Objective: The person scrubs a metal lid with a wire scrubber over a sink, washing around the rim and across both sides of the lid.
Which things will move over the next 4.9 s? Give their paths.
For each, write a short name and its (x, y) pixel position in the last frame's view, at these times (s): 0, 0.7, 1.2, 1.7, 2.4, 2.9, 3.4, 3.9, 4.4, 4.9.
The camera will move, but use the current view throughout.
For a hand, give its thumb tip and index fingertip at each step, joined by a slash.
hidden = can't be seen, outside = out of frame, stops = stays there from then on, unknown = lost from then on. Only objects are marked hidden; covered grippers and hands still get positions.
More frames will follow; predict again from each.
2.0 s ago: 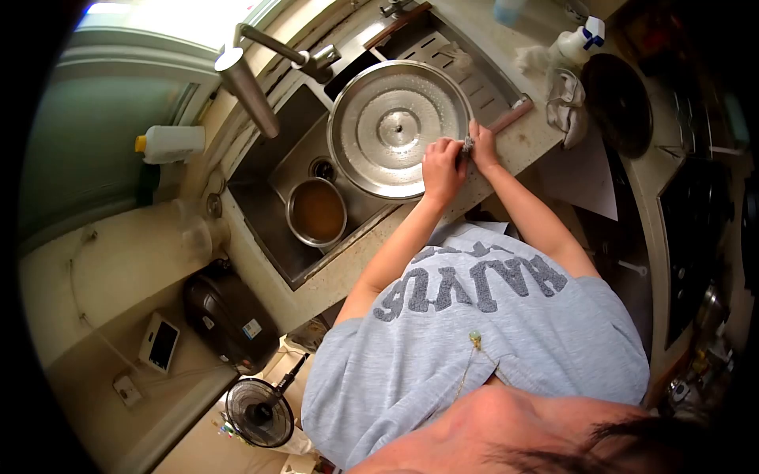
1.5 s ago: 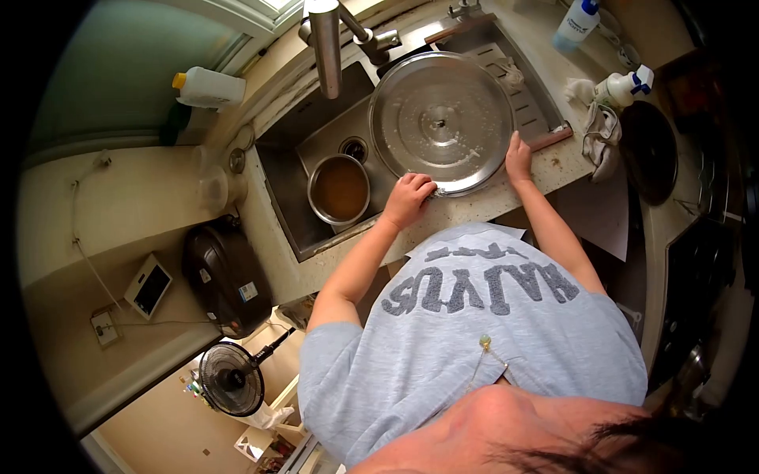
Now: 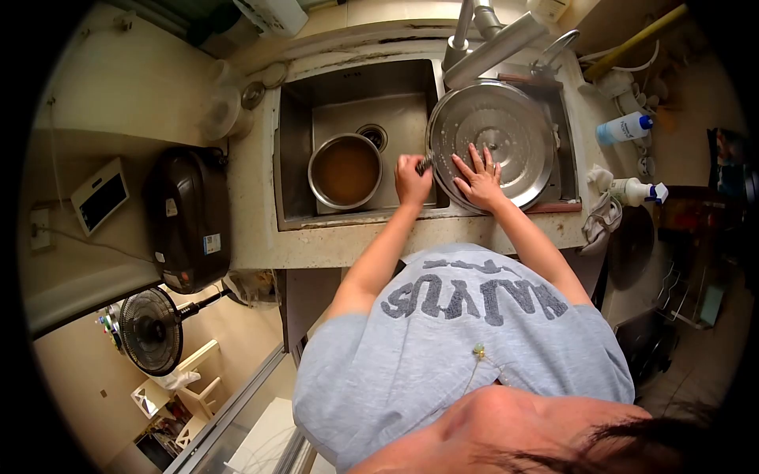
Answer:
wire scrubber: (423, 165) (421, 124) (420, 130) (420, 140) (421, 125) (423, 135) (428, 113) (425, 121) (429, 113) (425, 126)
left hand: (428, 167)/(422, 162) (428, 128)/(416, 128) (429, 136)/(419, 132) (427, 143)/(420, 139) (429, 130)/(422, 125) (431, 138)/(425, 134) (434, 122)/(431, 119) (436, 123)/(427, 119) (435, 118)/(434, 118) (431, 135)/(428, 133)

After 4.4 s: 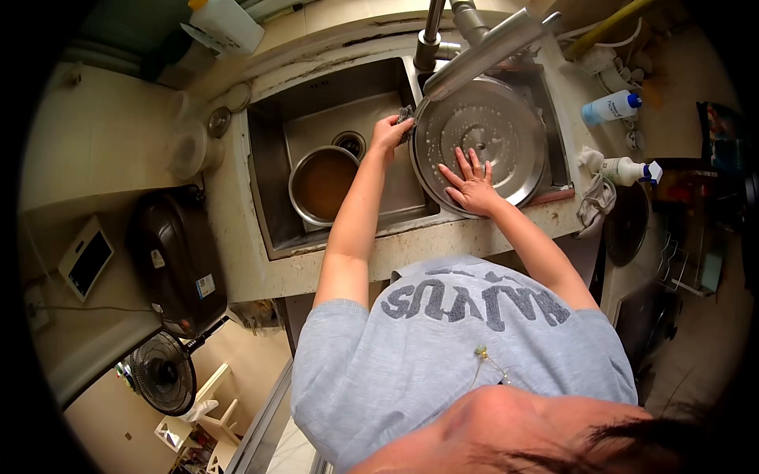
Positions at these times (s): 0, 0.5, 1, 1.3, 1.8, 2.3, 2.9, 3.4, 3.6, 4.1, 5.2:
wire scrubber: (406, 116) (403, 130) (406, 114) (407, 166) (407, 166) hidden hidden (469, 152) (475, 140) (431, 136) (425, 131)
left hand: (414, 121)/(412, 121) (411, 139)/(407, 137) (415, 121)/(412, 120) (416, 166)/(415, 165) (417, 167)/(416, 165) (416, 143)/(414, 131) (426, 111)/(427, 102) (468, 169)/(460, 131) (432, 136)/(408, 113) (433, 144)/(421, 144) (435, 145)/(423, 143)

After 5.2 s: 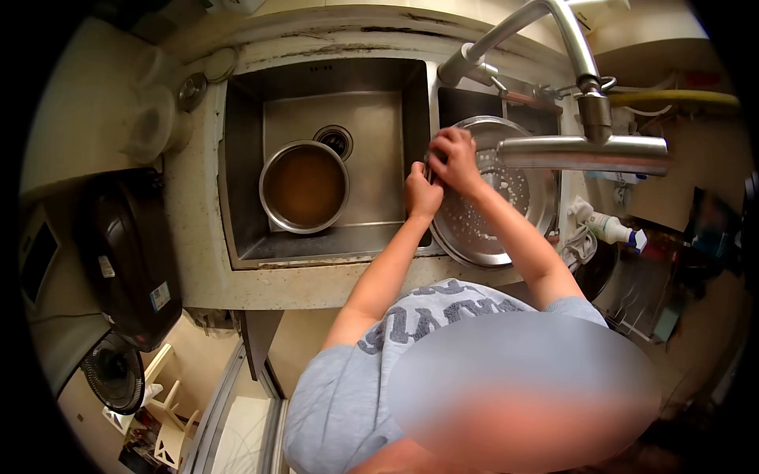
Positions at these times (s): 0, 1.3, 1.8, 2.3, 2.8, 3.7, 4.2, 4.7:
wire scrubber: (436, 156) hidden hidden (522, 141) (469, 205) (521, 176) (471, 201) (480, 218)
left hand: (441, 172)/(427, 166) (440, 169)/(424, 166) (440, 170)/(424, 165) (435, 175)/(415, 171) (435, 154)/(418, 147) (428, 160)/(414, 159) (432, 161)/(418, 165) (433, 162)/(420, 168)
right hand: (432, 152)/(433, 147) (513, 133)/(521, 131) (496, 131)/(500, 127) (515, 138)/(519, 134) (466, 200)/(471, 194) (512, 170)/(515, 162) (466, 194)/(470, 186) (477, 219)/(479, 213)

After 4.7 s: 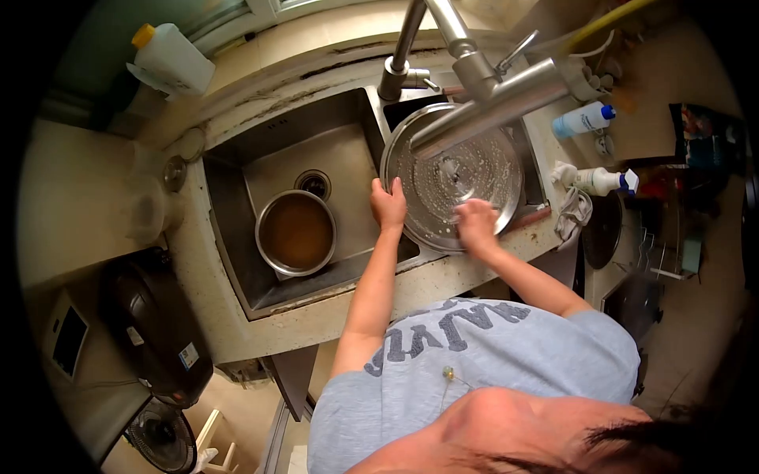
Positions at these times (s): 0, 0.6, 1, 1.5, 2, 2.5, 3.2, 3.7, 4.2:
round stainless steel lid: (452, 177) (452, 177) (452, 177) (472, 202) (510, 217) (545, 224) (547, 215) (567, 225) (569, 220)
wire scrubber: (463, 214) (428, 183) (465, 205) (430, 152) (498, 121) (593, 140) (617, 126) hidden hidden
left hand: (398, 177)/(387, 186) (397, 178)/(387, 186) (398, 174)/(390, 181) (439, 204)/(434, 198) (475, 229)/(473, 225) (500, 241)/(490, 248) (487, 243)/(474, 257) (517, 249)/(499, 264) (506, 264)/(490, 280)
right hand: (460, 216)/(460, 211) (422, 184)/(422, 180) (461, 209)/(463, 200) (415, 160)/(416, 149) (490, 119)/(493, 115) (585, 147)/(586, 150) (624, 120)/(605, 117) (573, 246)/(572, 248) (585, 291)/(589, 291)

